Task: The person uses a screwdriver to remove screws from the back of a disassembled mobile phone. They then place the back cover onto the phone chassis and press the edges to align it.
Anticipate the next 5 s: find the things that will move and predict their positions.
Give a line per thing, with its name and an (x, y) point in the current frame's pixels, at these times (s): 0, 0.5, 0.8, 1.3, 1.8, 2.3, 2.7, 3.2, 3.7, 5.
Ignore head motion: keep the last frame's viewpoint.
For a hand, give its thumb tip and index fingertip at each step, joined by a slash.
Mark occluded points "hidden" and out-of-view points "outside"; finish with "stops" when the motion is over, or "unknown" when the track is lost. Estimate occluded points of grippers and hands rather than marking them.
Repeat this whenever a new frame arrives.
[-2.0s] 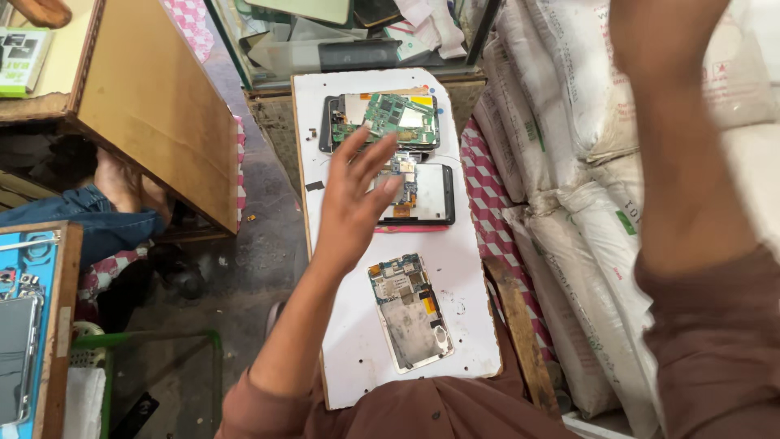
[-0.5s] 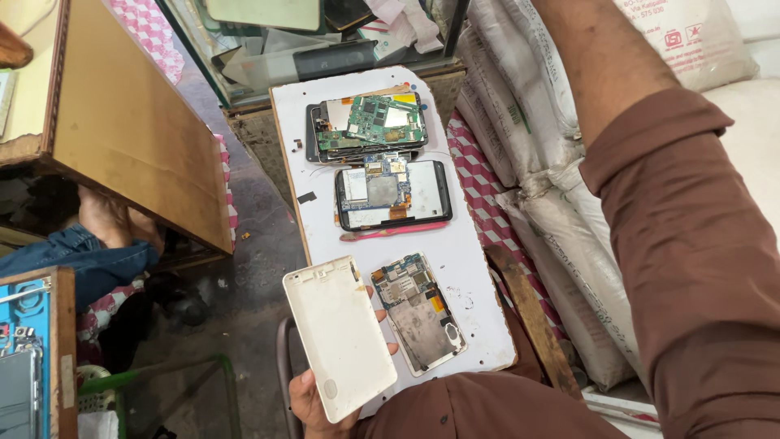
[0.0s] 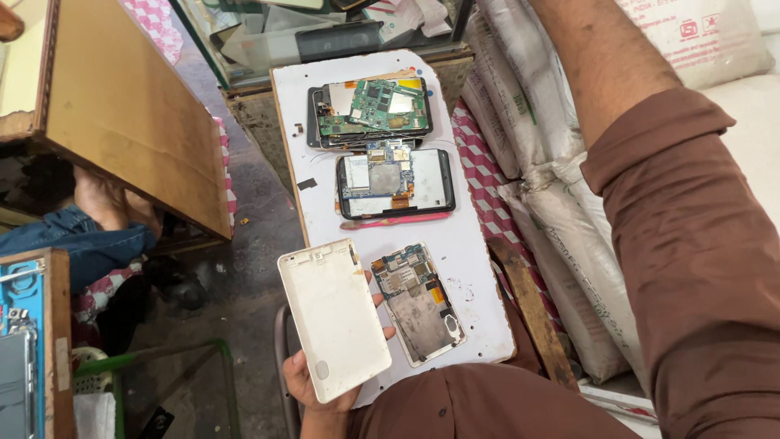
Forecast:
white plastic back cover: (334, 318) (326, 313) (293, 294) (332, 312) (401, 293) (416, 301) (410, 297) (400, 285) (399, 282) (394, 283)
green and black screwdriver: hidden hidden (489, 239) (457, 257) (457, 271) (473, 262) (466, 266) (453, 261) (449, 262) (440, 264)
left hand: (302, 351)/(327, 277) (295, 352)/(326, 276) (267, 328)/(299, 271) (363, 331)/(315, 290) (427, 330)/(360, 277) (399, 324)/(379, 294) (397, 321)/(380, 298) (391, 311)/(371, 290) (392, 312)/(367, 292) (385, 303)/(350, 256)

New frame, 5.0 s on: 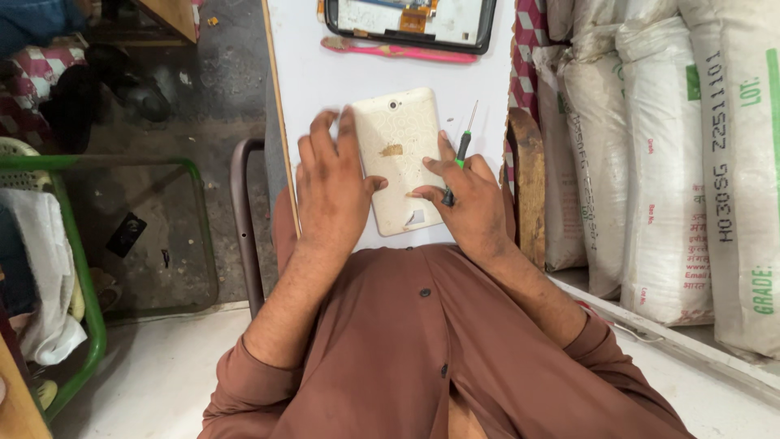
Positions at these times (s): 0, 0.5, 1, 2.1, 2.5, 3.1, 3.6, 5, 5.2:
white plastic back cover: (399, 162) (403, 165) (406, 176) (408, 178) (406, 182) (412, 188) (400, 175) (423, 200) (422, 200)
green and black screwdriver: (462, 152) (458, 172) (454, 178) (457, 180) (455, 185) (470, 190) (488, 192) (517, 148) (517, 149)
left hand: (382, 184)/(349, 112) (390, 144)/(381, 89) (385, 179)/(378, 103) (386, 176)/(358, 115) (400, 159)/(352, 120) (393, 140)/(364, 128) (356, 147)/(354, 132) (396, 203)/(410, 185) (398, 205)/(408, 189)
right hand: (413, 197)/(428, 160) (430, 230)/(425, 176) (433, 239)/(426, 192) (431, 241)/(428, 192) (432, 238)/(427, 192) (436, 239)/(435, 198) (442, 222)/(449, 187) (444, 210)/(456, 184) (444, 210)/(456, 184)

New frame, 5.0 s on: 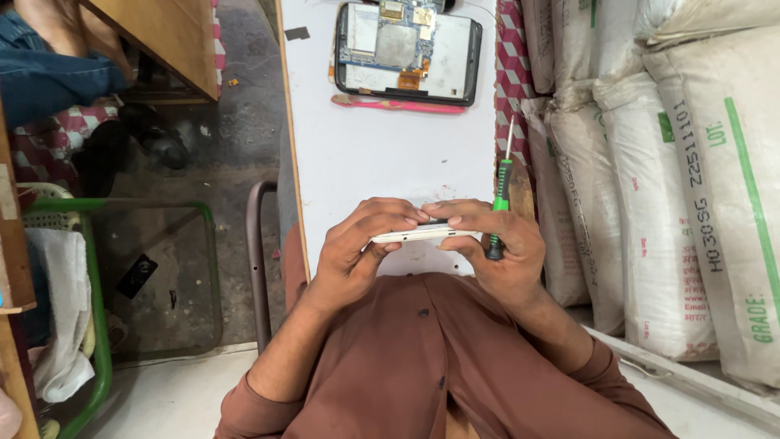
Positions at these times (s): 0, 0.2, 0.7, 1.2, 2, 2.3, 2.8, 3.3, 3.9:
white plastic back cover: (425, 237) (425, 237) (421, 247) (421, 246) (416, 256) (417, 254) (433, 257) (443, 251) (429, 245)
phone chassis with circuit board: (425, 227) (425, 227) (417, 225) (415, 229) (407, 230) (408, 229) (416, 235) (430, 235) (428, 226)
green and black screwdriver: (502, 190) (503, 191) (504, 195) (502, 196) (493, 212) (496, 212) (519, 203) (524, 206) (503, 187)
left hand: (403, 240)/(413, 224) (404, 243)/(412, 227) (404, 261)/(411, 239) (406, 257)/(412, 240) (412, 269)/(416, 249) (414, 267)/(418, 246) (428, 275)/(425, 251) (428, 271)/(426, 244) (393, 256)/(389, 245)
right hand: (444, 245)/(453, 223) (444, 245)/(454, 222) (448, 253)/(453, 229) (447, 251)/(454, 229) (434, 259)/(440, 239) (437, 256)/(443, 238) (475, 254)/(474, 233) stops

